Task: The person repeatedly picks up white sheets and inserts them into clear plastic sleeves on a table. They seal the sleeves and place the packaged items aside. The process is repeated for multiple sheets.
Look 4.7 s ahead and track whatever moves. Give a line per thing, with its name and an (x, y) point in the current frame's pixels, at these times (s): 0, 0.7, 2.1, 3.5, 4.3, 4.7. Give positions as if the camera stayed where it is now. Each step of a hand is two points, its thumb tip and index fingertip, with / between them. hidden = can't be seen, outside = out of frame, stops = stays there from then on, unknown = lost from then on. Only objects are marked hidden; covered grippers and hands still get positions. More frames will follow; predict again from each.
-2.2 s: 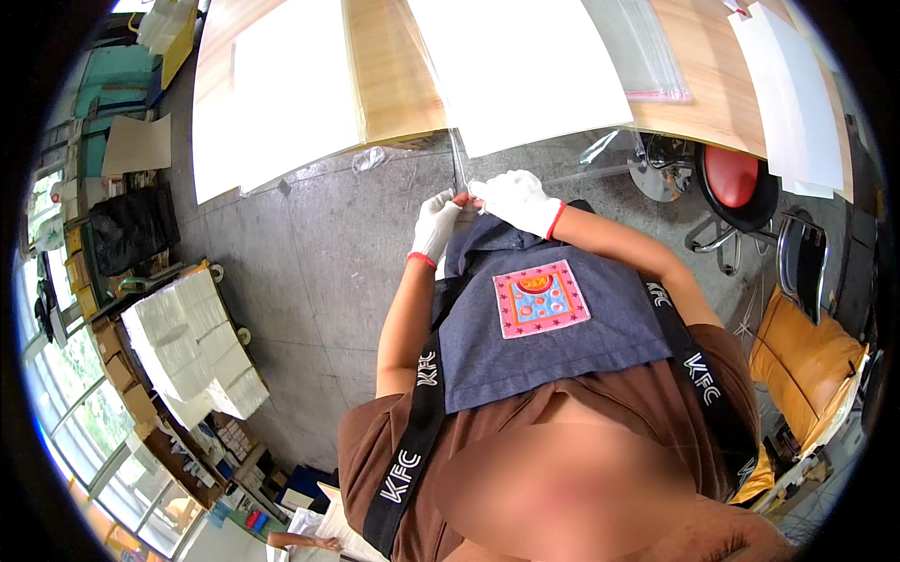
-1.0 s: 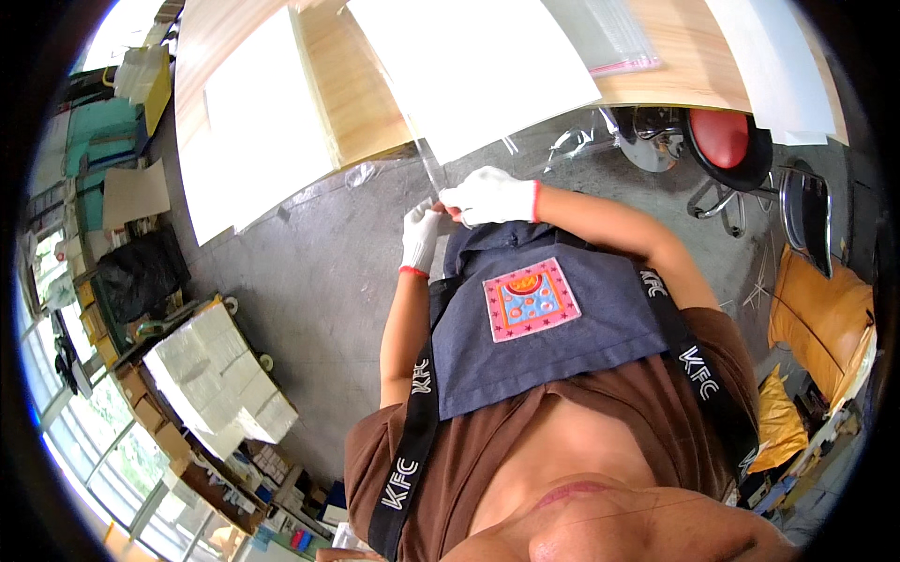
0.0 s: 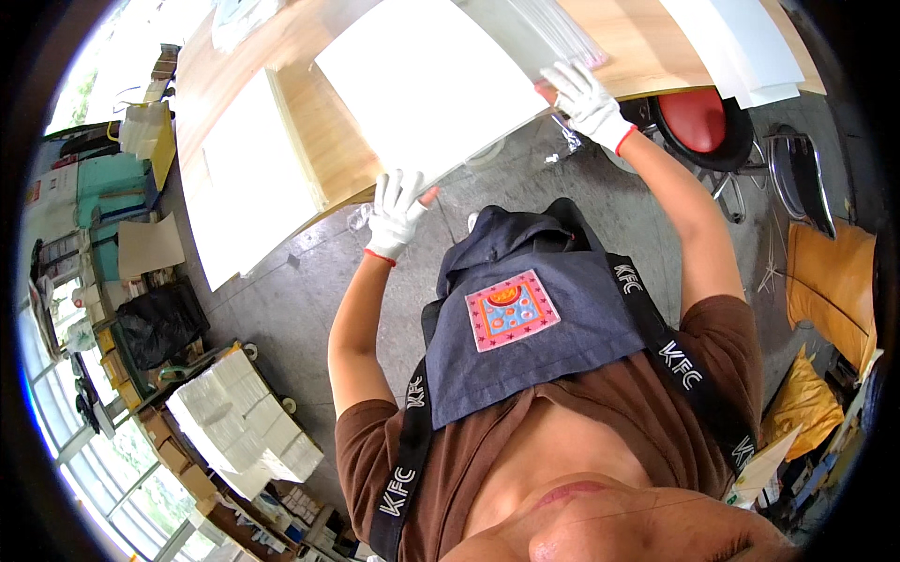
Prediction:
white sheets packed in clear sleeve: (426, 87) (432, 90) (427, 94) (279, 160) (253, 168) (253, 168)
left hand: (421, 206)/(427, 191) (413, 219)/(413, 219) (398, 178)/(405, 178) (256, 245)/(264, 245) (447, 99)/(430, 70) (551, 40)/(537, 11)
right hand: (565, 117)/(541, 85) (565, 136)/(559, 128) (524, 139)/(527, 105) (327, 191)/(363, 172) (702, 483)/(678, 467) (770, 257)/(765, 208)

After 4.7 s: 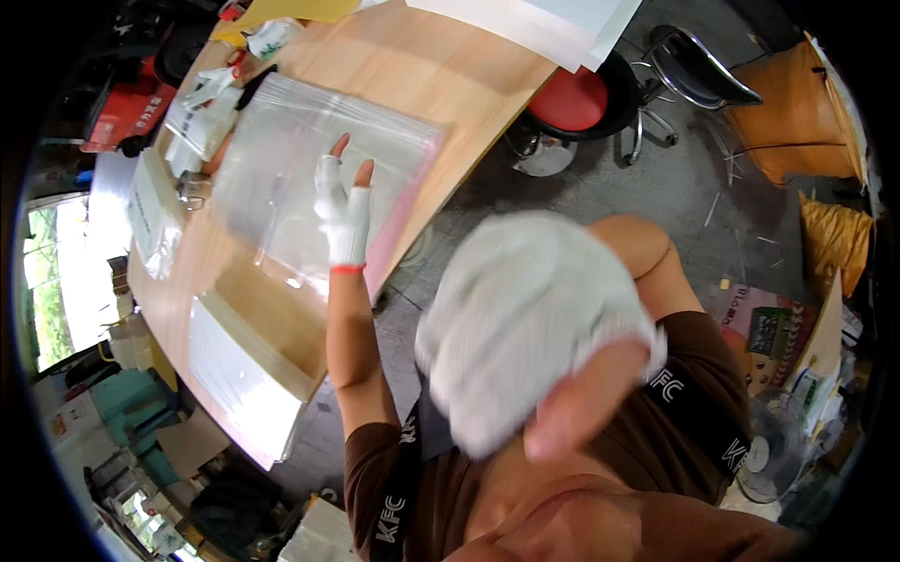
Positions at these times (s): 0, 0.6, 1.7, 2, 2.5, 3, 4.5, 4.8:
bundle of white sheets: (541, 22) (565, 35) (556, 5) (553, 4) (556, 6) outside outside outside
left hand: (369, 173)/(345, 151) (367, 418)/(474, 360) (491, 383)/(575, 297) (472, 407)/(578, 310) (478, 371)/(563, 312) (531, 231)/(550, 205) (496, 41)/(531, 30) (515, 51)/(536, 40)
right hand: (559, 407)/(504, 403) (585, 31)/outside (590, 21)/outside (588, 21)/outside (589, 21)/outside (591, 23)/outside (576, 65)/(550, 36) (581, 91)/(575, 72)

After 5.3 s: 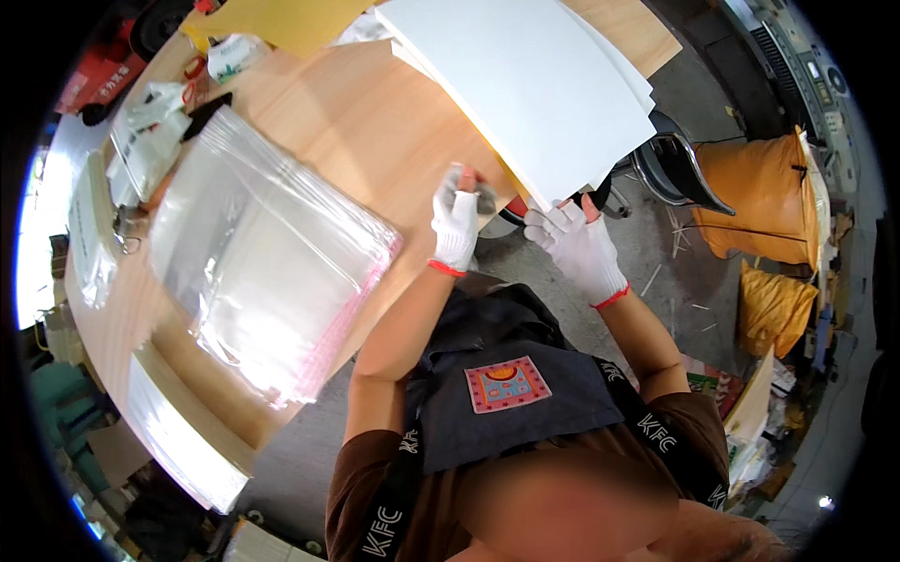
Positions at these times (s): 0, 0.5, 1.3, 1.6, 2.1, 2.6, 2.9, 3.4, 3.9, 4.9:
bundle of white sheets: (523, 84) (520, 70) (509, 67) (504, 53) (480, 237) (416, 367) (416, 342) (418, 349) (420, 355) (415, 309)
clear plastic sleeve: hidden hidden hidden hidden (261, 315) (261, 315) (262, 290) (264, 293) (264, 288) (251, 329)
left hand: (465, 170)/(478, 186) (427, 81)/(451, 90) (447, 89)/(445, 90) (455, 90)/(444, 81) (472, 369)/(469, 330) (371, 423)/(367, 400) (282, 355)/(274, 341) (290, 344)/(281, 332) (275, 315)/(271, 309) (288, 387)/(284, 380)
right hand: (583, 193)/(545, 192) (650, 141)/(607, 131) (570, 17)/(572, 44) (564, 8)/(575, 18) (549, 134)/(563, 131) (449, 303)/(469, 286) (440, 297)/(464, 274) (428, 301)/(460, 273) (417, 302)/(445, 271) (444, 258)/(465, 244)

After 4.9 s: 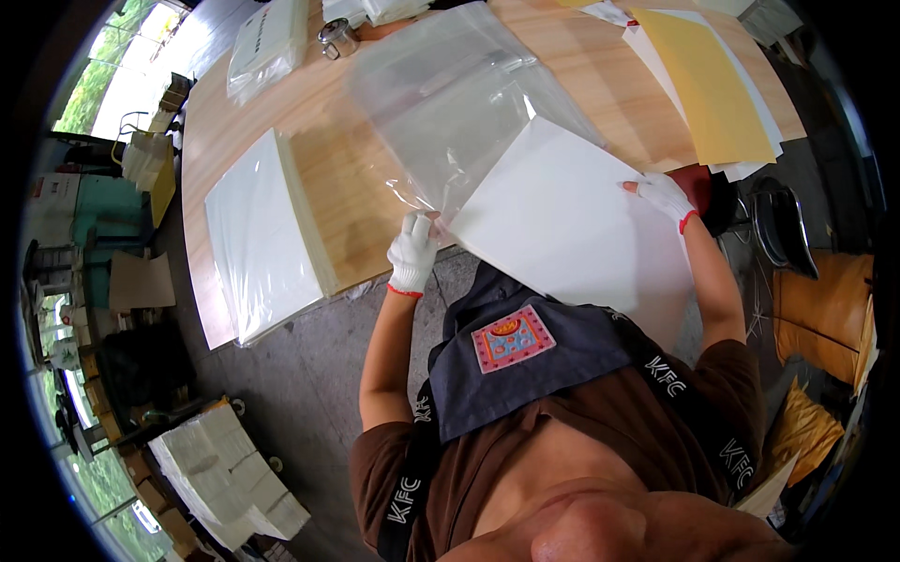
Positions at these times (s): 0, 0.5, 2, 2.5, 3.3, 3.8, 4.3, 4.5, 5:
bundle of white sheets: (577, 225) (574, 222) (484, 251) (489, 254) (488, 244) (489, 215) (450, 162) (442, 155) (452, 151)
clear plastic sleeve: (471, 129) (469, 132) (437, 144) (444, 155) (465, 196) (467, 177) (449, 161) (441, 154) (453, 153)
left hand: (433, 228)/(436, 217) (450, 233)/(432, 221) (383, 230)/(396, 231) (391, 262)/(403, 254) (424, 312)/(433, 301) (430, 282)/(438, 277) (415, 296)/(421, 291) (401, 293)/(409, 284) (435, 291)/(440, 294)
right hand: (626, 185)/(637, 190) (630, 182)/(639, 187) (549, 190)/(546, 183) (548, 175)/(540, 181) (577, 243)/(574, 233) (579, 214)/(574, 210) (571, 232)/(571, 229) (563, 234)/(558, 232) (594, 208)/(599, 214)

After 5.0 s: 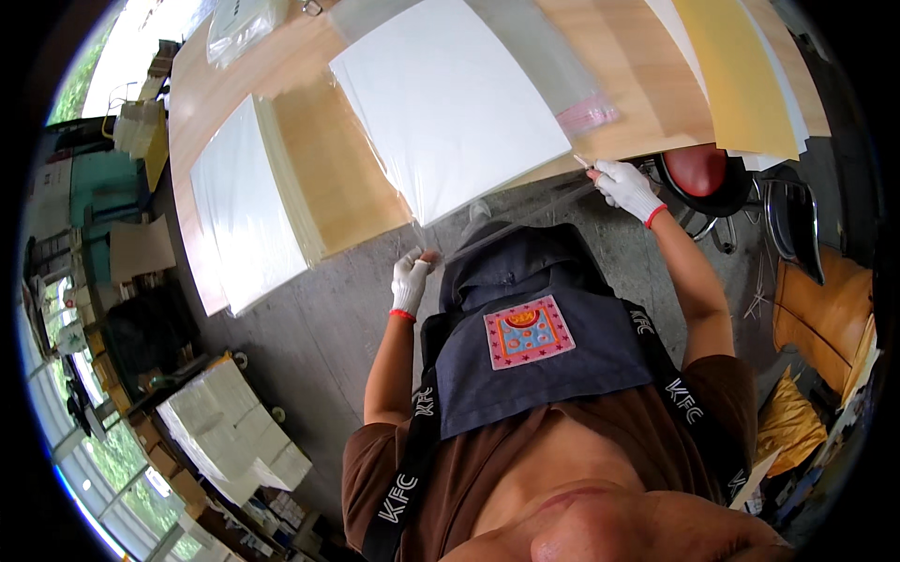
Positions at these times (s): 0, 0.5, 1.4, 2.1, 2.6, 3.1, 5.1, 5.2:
left hand: (427, 252)/(433, 254) (437, 243)/(442, 243) (441, 259)/(450, 258) (439, 261)/(439, 258) (414, 256)/(409, 236) (445, 247)/(444, 243) (397, 213)/(397, 208) (379, 214)/(383, 207)
right hand: (598, 176)/(604, 183) (438, 208)/(419, 203) (455, 236)/(443, 220) (606, 213)/(604, 213) (632, 231)/(640, 203) (585, 175)/(566, 166) (538, 146)/(540, 145) (529, 145)/(527, 147)

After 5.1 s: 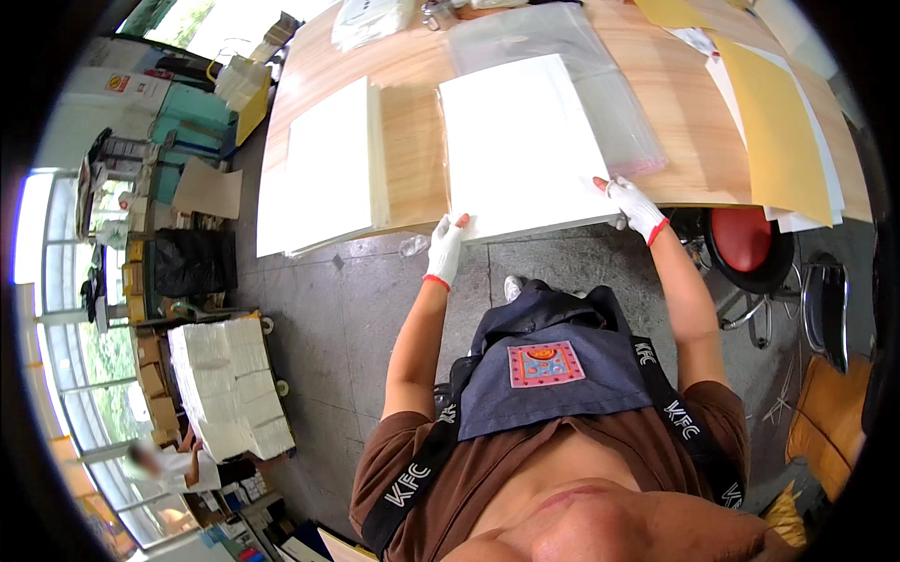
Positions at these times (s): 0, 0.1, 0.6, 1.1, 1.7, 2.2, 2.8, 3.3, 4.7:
bundle of white sheets: (523, 145) (517, 146) (345, 157) (328, 173) stops
clear plastic sleeve: (523, 145) (517, 146) (345, 157) (328, 173) stops
yellow paper sheet: (778, 129) (778, 129) (778, 129) (778, 129) (783, 122) (746, 23) outside outside outside
left hand: (462, 215)/(463, 214) (447, 207)/(452, 206) (288, 244)/(291, 233) (280, 249)/(264, 238) (533, 142)/(523, 113) (538, 133)/(533, 108) (539, 141)/(533, 116) (537, 130)/(530, 109) (750, 154)/(748, 170)
right hand: (597, 182)/(600, 185) (589, 180)/(588, 184) (419, 197)/(422, 188) (397, 197)/(421, 194) (737, 123)/(757, 110) (726, 4)/(731, 8) outside (756, 52)/(753, 52) (805, 203)/(801, 211)

